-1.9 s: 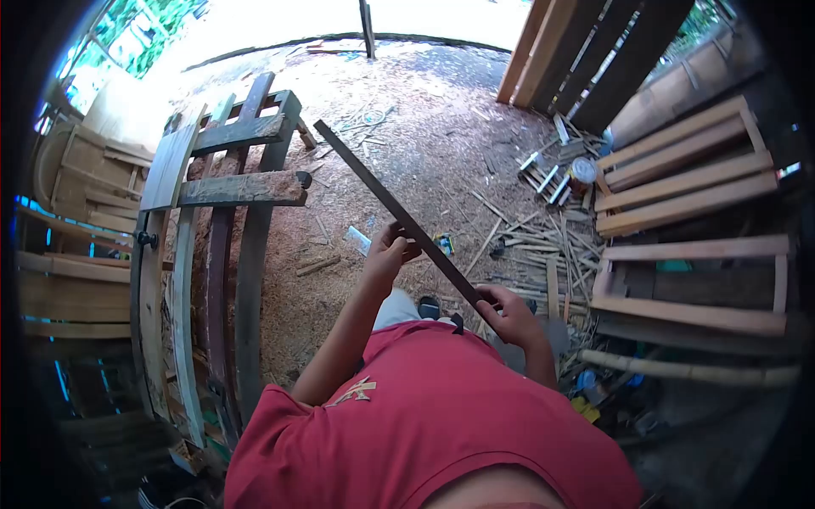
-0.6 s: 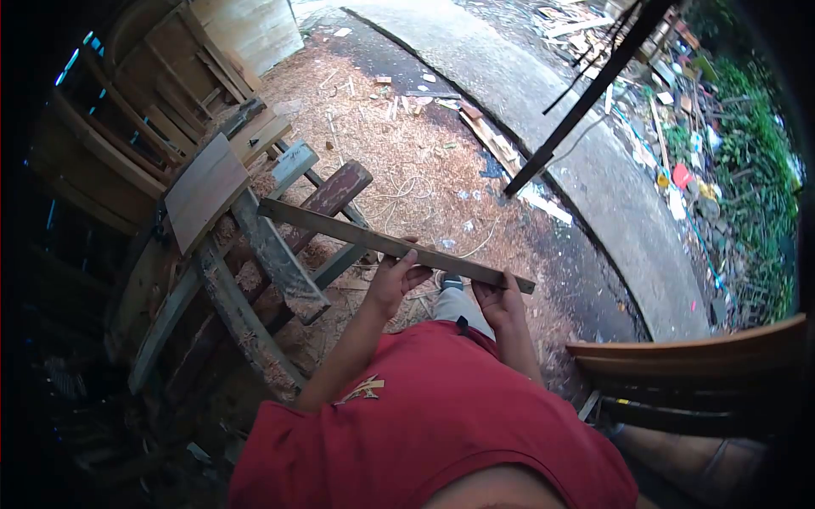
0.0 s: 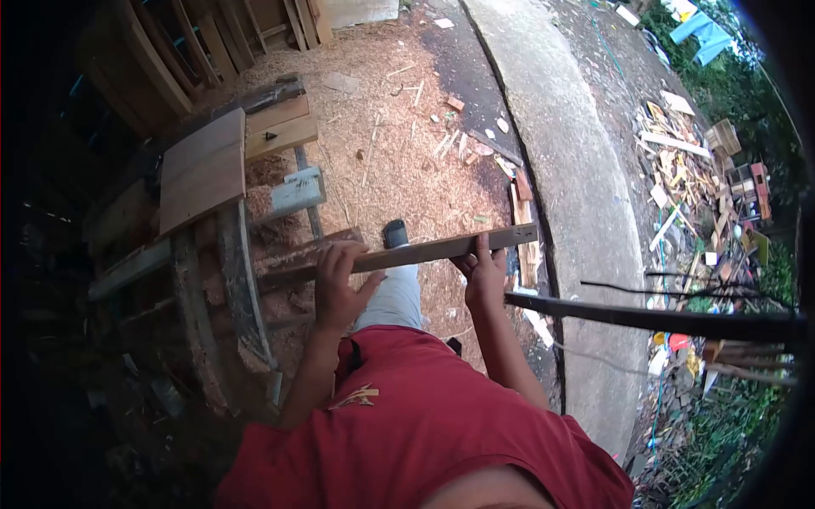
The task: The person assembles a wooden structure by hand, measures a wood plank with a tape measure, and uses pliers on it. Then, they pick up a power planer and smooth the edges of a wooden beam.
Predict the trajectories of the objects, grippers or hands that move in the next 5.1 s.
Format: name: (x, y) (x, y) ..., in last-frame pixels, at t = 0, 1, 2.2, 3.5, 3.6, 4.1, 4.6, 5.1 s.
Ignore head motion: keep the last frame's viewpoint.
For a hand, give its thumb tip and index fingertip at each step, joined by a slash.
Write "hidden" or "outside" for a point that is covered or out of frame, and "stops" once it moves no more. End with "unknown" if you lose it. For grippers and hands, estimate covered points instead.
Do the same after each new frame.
long narrow wooden strip: (401, 256) (355, 51) (308, 13) (178, 77) (182, 77) (194, 90) (223, 124) (246, 119)
left hand: (377, 266)/(366, 248) (360, 23)/(365, 15) outside (220, 37)/(211, 39) (218, 42)/(210, 44) (210, 68)/(203, 73) (220, 98)/(217, 104) (231, 99)/(234, 104)
right hand: (485, 233)/(480, 236) (418, 17)/(420, 20) outside (244, 1)/(240, 6) (228, 8)/(222, 14) (193, 66)/(185, 74) (197, 108)/(201, 107) (215, 110)/(218, 110)

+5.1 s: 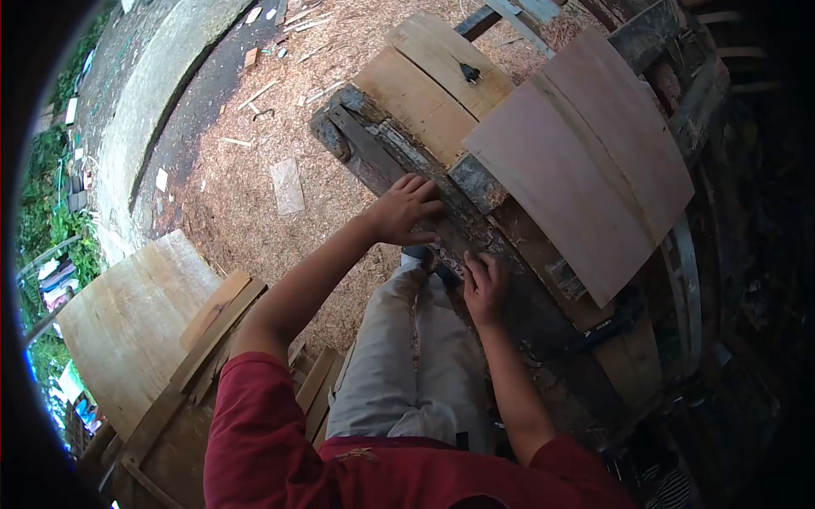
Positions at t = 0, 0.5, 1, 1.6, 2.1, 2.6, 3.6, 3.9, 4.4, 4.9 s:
long narrow wooden strip: (433, 219) (441, 222) (479, 251) (486, 244) stops
black angle grinder: (614, 321) (614, 321) (607, 319) (550, 342) (494, 420) (523, 387) (553, 364) stops
white power strip: hidden hidden hidden hidden (535, 422) (535, 422) (535, 422) (534, 417) (536, 423) (519, 399)
left hand: (433, 231)/(444, 207) (452, 219)/(453, 193) (444, 219)/(449, 193) (457, 217)/(449, 192) (535, 417)/(531, 401) (597, 440)/(601, 441) (603, 436)/(614, 436) (604, 435)/(614, 435) (605, 433)/(614, 435) (585, 448)/(595, 447)
right hand: (466, 269)/(468, 252) (490, 257)/(494, 248) (599, 352)/(608, 362) (548, 376)/(549, 378) (516, 446)/(512, 443) (542, 421)/(538, 419) (542, 420)/(541, 423) (530, 418)/(528, 423) (540, 427)/(535, 425) (520, 400)/(515, 399)

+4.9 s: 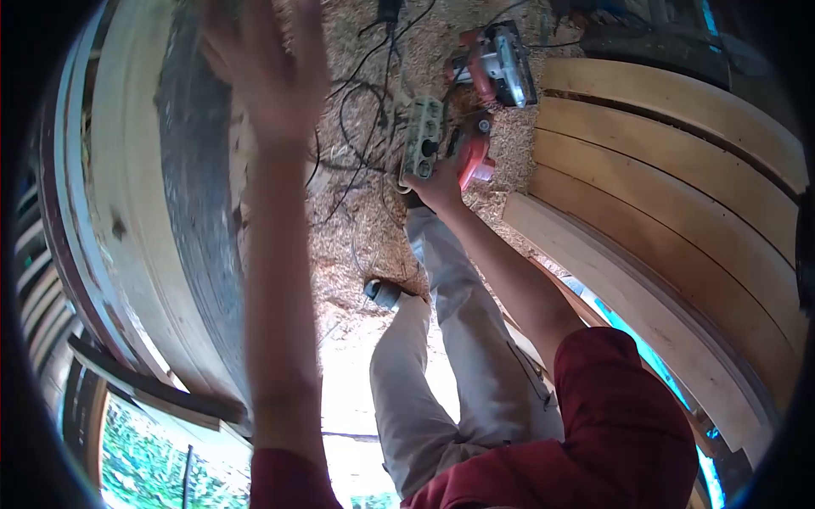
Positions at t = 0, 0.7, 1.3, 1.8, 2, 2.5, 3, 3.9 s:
white power strip: (423, 140) (410, 126) stops
red power planer: (475, 153) (475, 153) (460, 214) (515, 383) (543, 421) (511, 407) (442, 356) (383, 244)
left hand: (313, 1)/outside (372, 316)/(370, 308) (399, 277)/(413, 271) (386, 278)/(419, 281) (343, 307)/(353, 301) (341, 421)/(344, 402) (319, 431)/(329, 423) (448, 361)/(455, 356)
right hand: (407, 180)/(419, 170) (437, 175)/(465, 174) (468, 216)/(468, 210) (526, 439)/(525, 427) (543, 471)/(543, 459) (518, 429)/(519, 427) (449, 364)/(454, 361) (363, 188)/(351, 222)

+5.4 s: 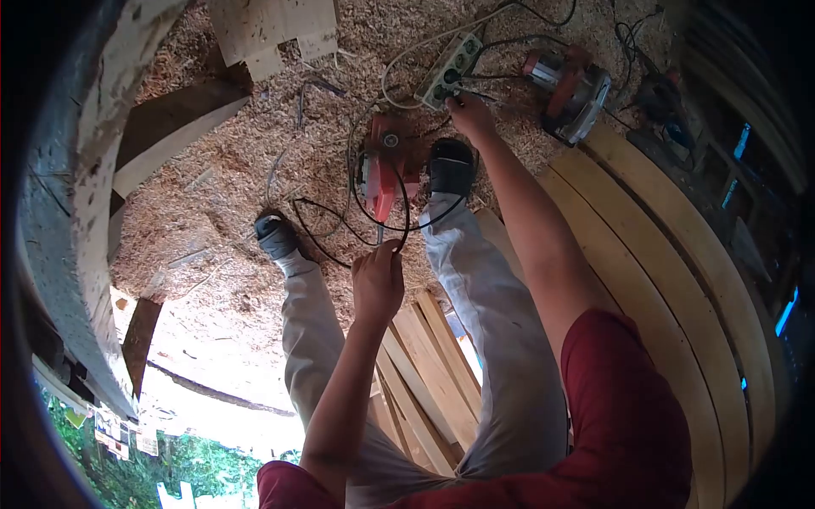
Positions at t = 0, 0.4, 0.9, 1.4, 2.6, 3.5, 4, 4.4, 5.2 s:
long narrow wooden strip: (108, 341) (108, 341) (108, 341) (108, 341) (108, 341) (108, 341) (119, 357) (126, 356) (116, 386)
red power planer: (387, 163) (387, 163) (387, 163) (387, 163) (385, 170) (119, 471) hidden hidden hidden
left hand: (394, 257)/(394, 244) (359, 240)/(359, 231) (354, 235)/(354, 226) (356, 233)/(354, 224) (257, 275)/(235, 256) (157, 446)/(148, 442) (94, 414)/(78, 408) (99, 398)/(82, 390) (92, 423)/(93, 412)
right hand: (447, 100)/(455, 106) (441, 91)/(448, 109) (433, 83)/(442, 103) (433, 100)/(443, 98) (378, 178)/(385, 163) outside/(129, 498) unknown

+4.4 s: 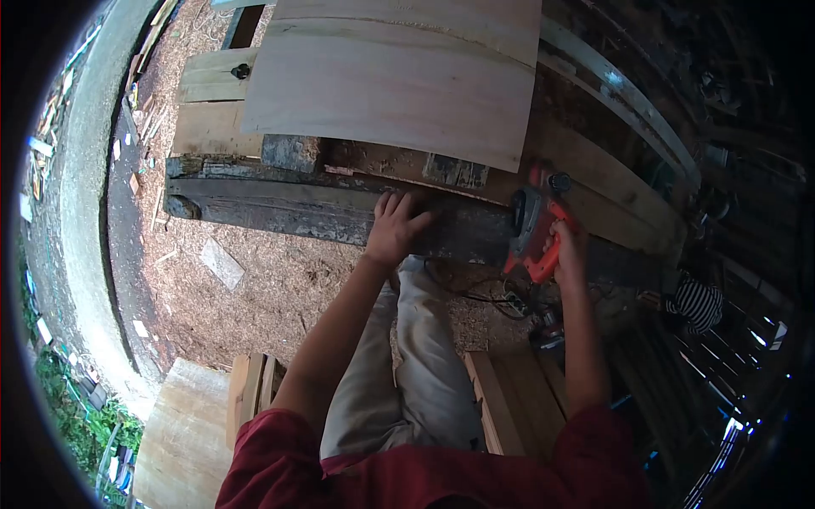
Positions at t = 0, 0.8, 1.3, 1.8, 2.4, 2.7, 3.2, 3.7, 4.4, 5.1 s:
long narrow wooden strip: (318, 200) (329, 208) (329, 208) (329, 208) (329, 208) (329, 208) (329, 208) (329, 208) (329, 208) (299, 190)
red power planer: (540, 225) (550, 215) (550, 215) (550, 215) (550, 215) (550, 215) (550, 215) (550, 215) (551, 217) (536, 244)
wide pale wooden panel: (395, 74) (395, 74) (397, 70) (392, 77) (395, 76) (396, 60) (400, 49) (405, 37) (413, 39) (413, 39)
left hand: (418, 226)/(438, 211) (257, 150)/(252, 146) (263, 127)/(237, 120) (287, 121)/(253, 109) (329, 114)/(290, 86) (281, 92)/(251, 87) (285, 84)/(258, 83) (289, 86)/(256, 83) (458, 194)/(434, 154) (362, 209)/(351, 179)
right hand: (555, 223)/(554, 220) (512, 185)/(538, 171) (509, 156)/(525, 161) (508, 158)/(519, 163) (502, 152)/(518, 161) (511, 137)/(526, 151) (513, 129)/(530, 141) (504, 128)/(526, 136) (564, 230)/(588, 218) (541, 278)/(543, 265)

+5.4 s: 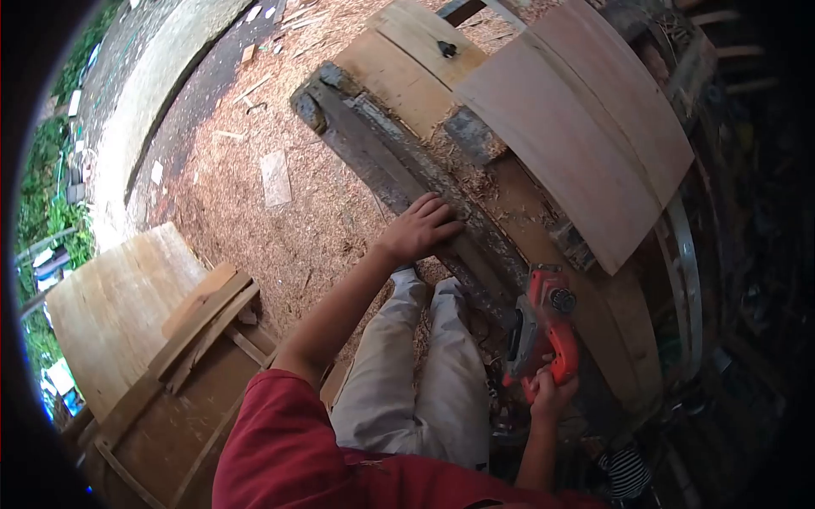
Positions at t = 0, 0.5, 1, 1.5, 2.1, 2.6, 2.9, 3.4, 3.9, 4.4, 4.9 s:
long narrow wooden strip: (405, 181) (406, 176) (415, 196) (414, 209) (414, 207) (415, 203) (419, 196) (425, 205) (426, 206) (441, 217) (441, 217)
red power planer: (544, 328) (557, 303) (573, 312) (559, 321) (557, 332) (573, 334) (575, 334) (577, 334) (559, 340) (546, 348) (540, 340)
left hand: (450, 249)/(463, 225) (453, 251)/(458, 217) (443, 232)/(422, 221) (458, 239)/(442, 248) (454, 234)/(436, 249) (455, 224)/(432, 239) (462, 222)/(440, 239) (465, 229)/(438, 246) (464, 228)/(440, 250) (373, 247)/(390, 253) (366, 237)/(390, 224)
right hand: (543, 370)/(548, 358) (552, 353)/(560, 340) (580, 361)/(582, 347) (569, 365)/(574, 341) (576, 382)/(582, 354) (590, 387)/(591, 359) (592, 384)/(589, 361) (591, 375)/(590, 357) (569, 385)/(574, 370) (558, 391)/(564, 377) (546, 377)/(549, 368)

